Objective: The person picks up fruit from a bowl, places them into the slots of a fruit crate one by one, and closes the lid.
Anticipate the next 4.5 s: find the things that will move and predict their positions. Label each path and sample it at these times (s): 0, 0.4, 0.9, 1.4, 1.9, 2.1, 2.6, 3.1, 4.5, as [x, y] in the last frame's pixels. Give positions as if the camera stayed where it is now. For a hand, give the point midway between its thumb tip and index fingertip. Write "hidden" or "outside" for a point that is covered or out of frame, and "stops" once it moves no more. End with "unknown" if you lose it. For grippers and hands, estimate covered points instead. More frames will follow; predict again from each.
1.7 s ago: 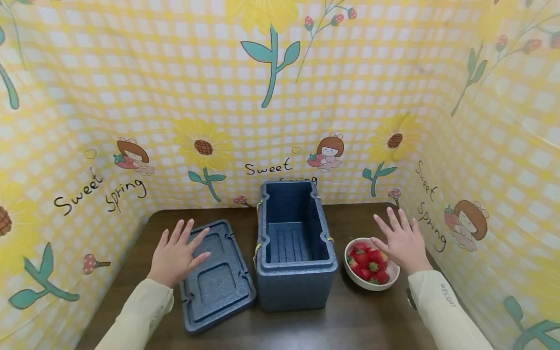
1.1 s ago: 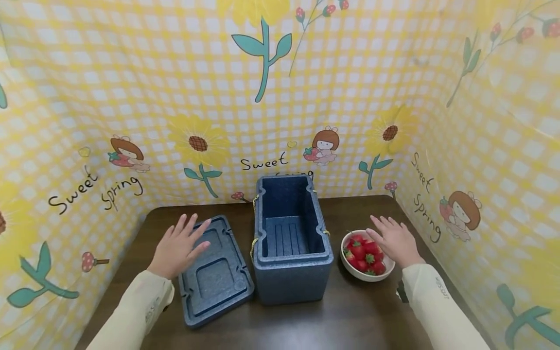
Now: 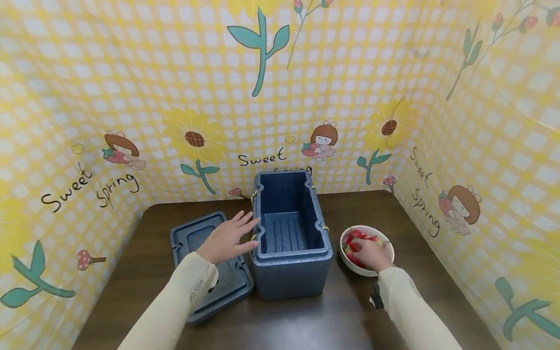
red strawberry with light green leaves: [352, 252] [352, 252] [350, 251] [351, 250] [352, 250] [353, 247] [351, 215] [343, 194] [292, 167]
right hand: [340, 250] [339, 256] [338, 252] [337, 253] [338, 251] [339, 248] [340, 213] [332, 189] [281, 164]

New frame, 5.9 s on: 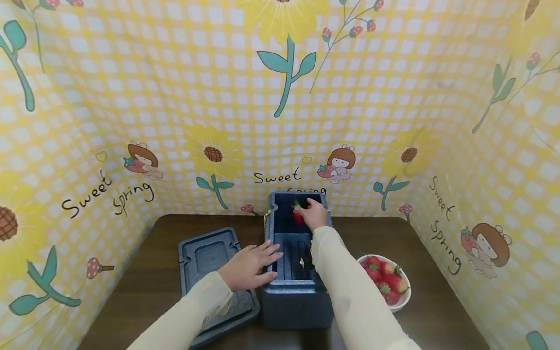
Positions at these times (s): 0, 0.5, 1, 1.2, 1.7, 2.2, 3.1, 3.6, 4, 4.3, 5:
red strawberry with light green leaves: [299, 214] [283, 252] stops
large red strawberry with pale top: hidden [399, 284] [399, 284] [399, 284] [399, 284] [401, 286] [397, 277] [385, 255] [376, 243] [375, 233] [356, 221]
right hand: [290, 203] [311, 190] [361, 226] [371, 237] [382, 268] [386, 279] [382, 274] [373, 252] [363, 239] [362, 230] [344, 219]

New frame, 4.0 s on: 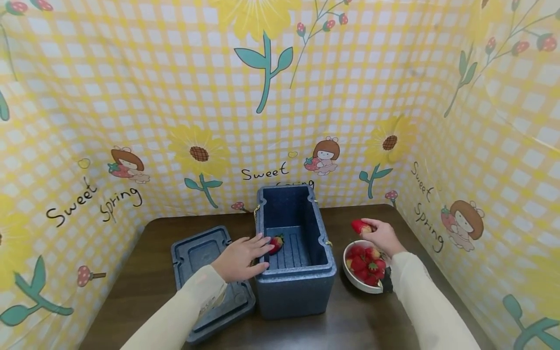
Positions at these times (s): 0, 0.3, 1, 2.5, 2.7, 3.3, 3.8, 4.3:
large red strawberry with pale top: [361, 227] [359, 217] [341, 208] [311, 190] [305, 190] [294, 183] [287, 191] [281, 202]
right hand: [351, 226] [349, 217] [332, 208] [304, 188] [297, 189] [285, 184] [278, 191] [272, 201]

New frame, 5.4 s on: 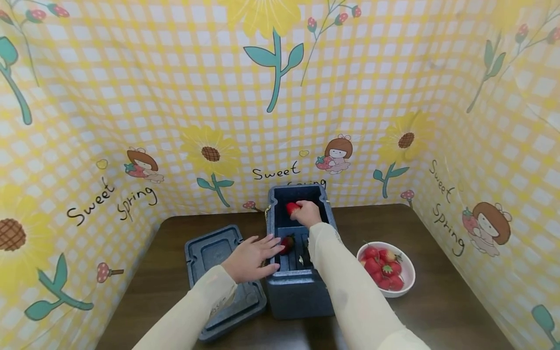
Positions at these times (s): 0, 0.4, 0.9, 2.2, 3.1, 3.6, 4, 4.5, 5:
large red strawberry with pale top: [293, 209] [292, 211] [284, 235] stops
small red strawberry with dark green leaves: [392, 269] [392, 269] [392, 269] [392, 269] [383, 266] [379, 265] [379, 262] [376, 236] [371, 215]
right hand: [284, 208] [284, 210] [284, 196] [376, 233] [362, 259] [355, 267] [356, 266] [361, 239] [358, 218]

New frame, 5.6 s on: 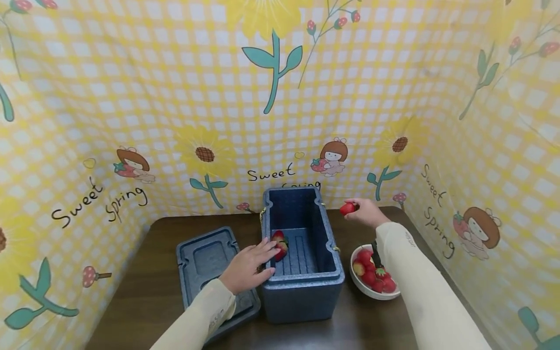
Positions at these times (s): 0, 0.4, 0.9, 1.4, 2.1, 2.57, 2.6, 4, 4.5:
small red strawberry with dark green leaves: [348, 208] [334, 198] [329, 195] [319, 192] [297, 191] [289, 200] [289, 201] [298, 252] [298, 252]
right hand: [335, 209] [320, 198] [314, 193] [308, 193] [287, 192] [280, 200] [280, 200] [287, 203] [350, 221]

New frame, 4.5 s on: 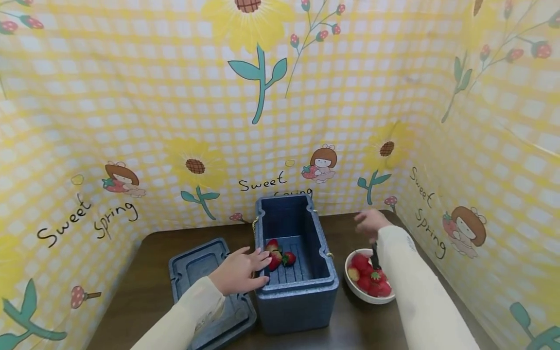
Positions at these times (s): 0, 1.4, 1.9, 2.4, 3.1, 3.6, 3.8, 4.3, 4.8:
small red strawberry with long stem: hidden hidden [368, 262] [367, 260] [360, 227] [351, 214] [341, 201] [322, 195] [308, 195]
right hand: [343, 226] [346, 261] [346, 262] [347, 259] [348, 226] [339, 212] [330, 201] [310, 196] [299, 197]

